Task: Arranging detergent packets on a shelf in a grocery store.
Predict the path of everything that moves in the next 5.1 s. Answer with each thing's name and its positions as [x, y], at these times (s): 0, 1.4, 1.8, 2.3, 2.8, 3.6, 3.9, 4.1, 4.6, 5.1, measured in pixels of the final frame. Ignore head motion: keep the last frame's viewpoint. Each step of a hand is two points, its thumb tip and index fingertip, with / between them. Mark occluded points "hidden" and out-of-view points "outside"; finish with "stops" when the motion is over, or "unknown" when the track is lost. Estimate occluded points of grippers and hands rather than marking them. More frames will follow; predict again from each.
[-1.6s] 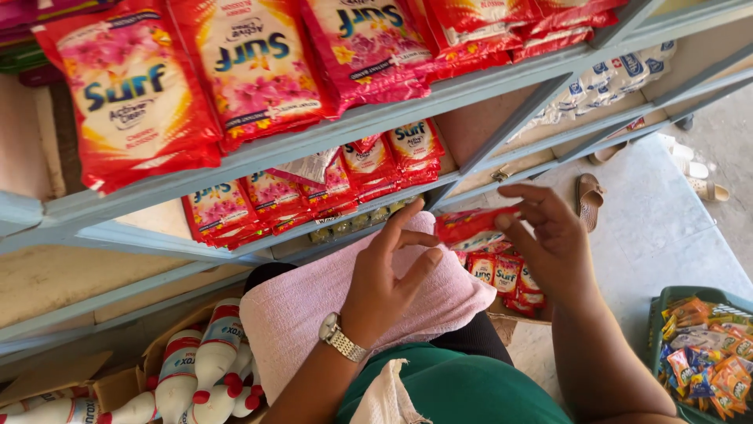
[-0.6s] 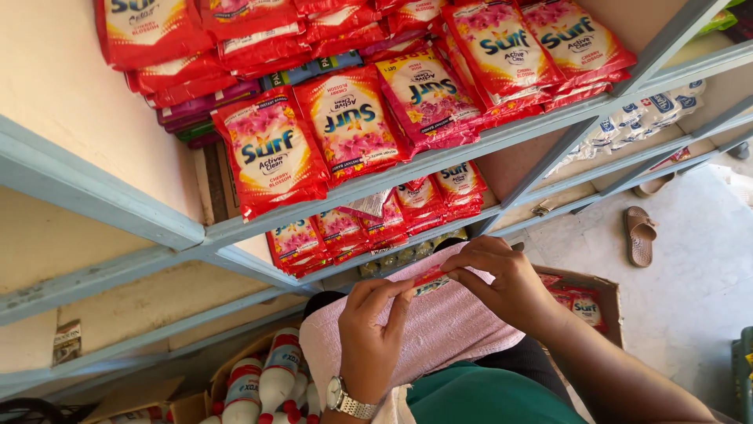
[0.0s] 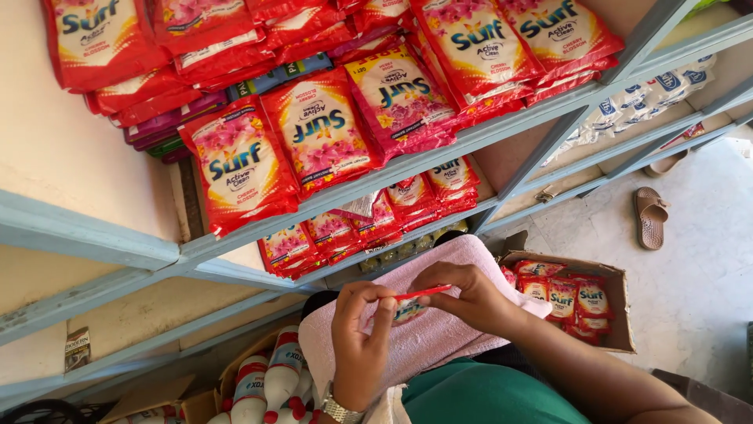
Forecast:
red Surf detergent packet: [414, 302] [404, 318] [427, 317] [428, 312] [416, 310] [417, 305] [415, 305] [411, 302] [414, 307] [421, 306]
left hand: [392, 299]/[389, 296] [370, 298]/[379, 284] [414, 318]/[422, 296] [448, 331]/[430, 296] [406, 304]/[419, 302] [403, 301]/[423, 302] [410, 303]/[427, 302] [415, 304]/[421, 296] [396, 294]/[412, 288] [404, 308]/[412, 298]
right hand: [422, 306]/[416, 296] [446, 358]/[431, 347] [449, 325]/[437, 312] [440, 295]/[433, 274] [437, 307]/[424, 292] [441, 311]/[431, 301] [442, 317]/[433, 311] [445, 326]/[438, 315] [436, 329]/[428, 278] [448, 315]/[439, 281]

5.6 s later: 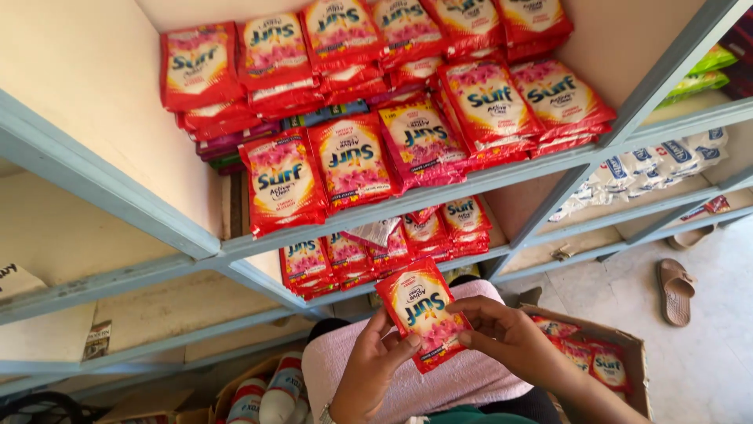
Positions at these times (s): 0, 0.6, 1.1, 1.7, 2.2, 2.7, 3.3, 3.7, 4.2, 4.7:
red Surf detergent packet: [425, 313] [443, 234] [412, 100] [418, 114] [419, 113] [385, 95] stops
left hand: [419, 338]/[410, 300] [430, 269]/[417, 207] [395, 126]/[388, 85] [414, 141]/[407, 110] [409, 137]/[403, 110] [418, 247]/[422, 213] [372, 367]/[367, 349] [364, 369]/[358, 353] [365, 365]/[360, 350] [368, 364]/[365, 349]
right hand: [460, 337]/[448, 311] [492, 266]/[474, 225] [462, 142]/[449, 109] [468, 163]/[448, 140] [464, 175]/[446, 139] [524, 228]/[517, 213] [542, 324]/[540, 312] [506, 352]/[511, 338] [556, 347]/[577, 341] [568, 348]/[569, 351]

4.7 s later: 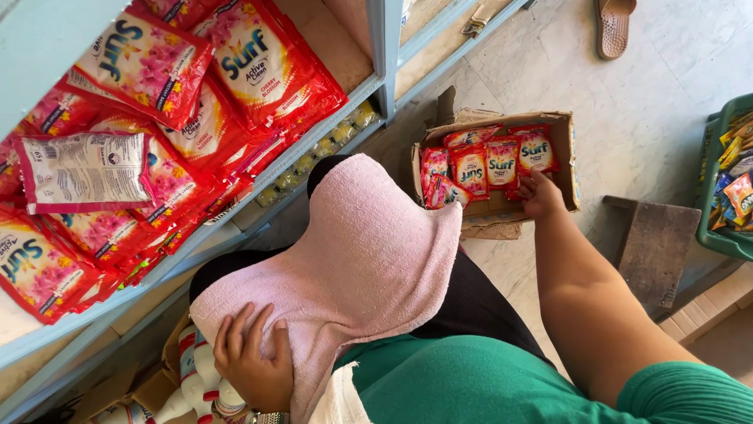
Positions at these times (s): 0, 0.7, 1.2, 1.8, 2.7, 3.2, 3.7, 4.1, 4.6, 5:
red Surf detergent packet: [502, 163] [502, 163] [502, 163] [512, 173] [497, 144] [314, 407] outside [204, 414] [235, 394] [279, 394]
left hand: [280, 324]/[270, 308] [280, 323]/[269, 309] [281, 325]/[271, 312] [287, 315]/[278, 305] [313, 301]/[302, 278] [259, 401]/[225, 326] [230, 415]/[234, 386] [201, 407]/[201, 377] [233, 380]/[212, 341] [261, 384]/[234, 357]
right hand: [530, 170]/[531, 172] [546, 157]/[540, 159] [535, 157]/[532, 162] [502, 191]/[507, 196] [541, 135]/[523, 125] [385, 313]/[376, 278] [273, 395]/[263, 371] [281, 351]/[269, 323] [309, 330]/[307, 319] [342, 309]/[335, 298]

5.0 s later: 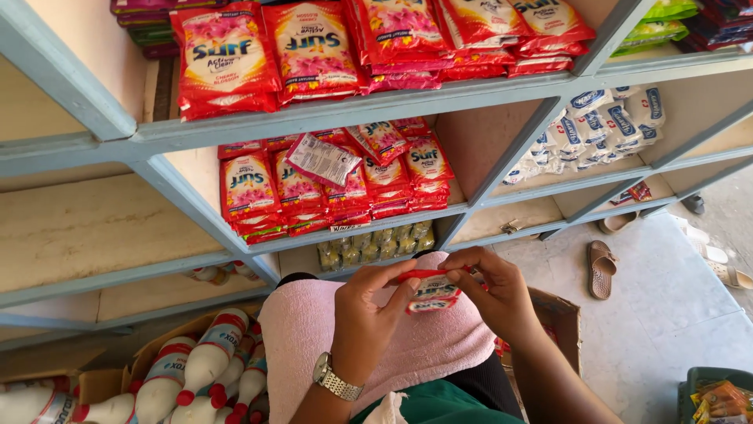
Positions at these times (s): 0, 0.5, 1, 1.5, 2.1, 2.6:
red Surf detergent packet: [428, 287] [427, 290] [441, 299] [447, 292] [435, 317] [406, 308]
left hand: [415, 282]/[409, 259] [421, 292]/[420, 270] [435, 298]/[431, 288] [444, 341]/[439, 319] [397, 289]/[435, 294] [388, 287]/[400, 282]
right hand: [454, 275]/[450, 269] [448, 283]/[447, 258] [448, 305]/[442, 282] [471, 259]/[472, 257] [444, 272]/[439, 261] [438, 341]/[423, 325]

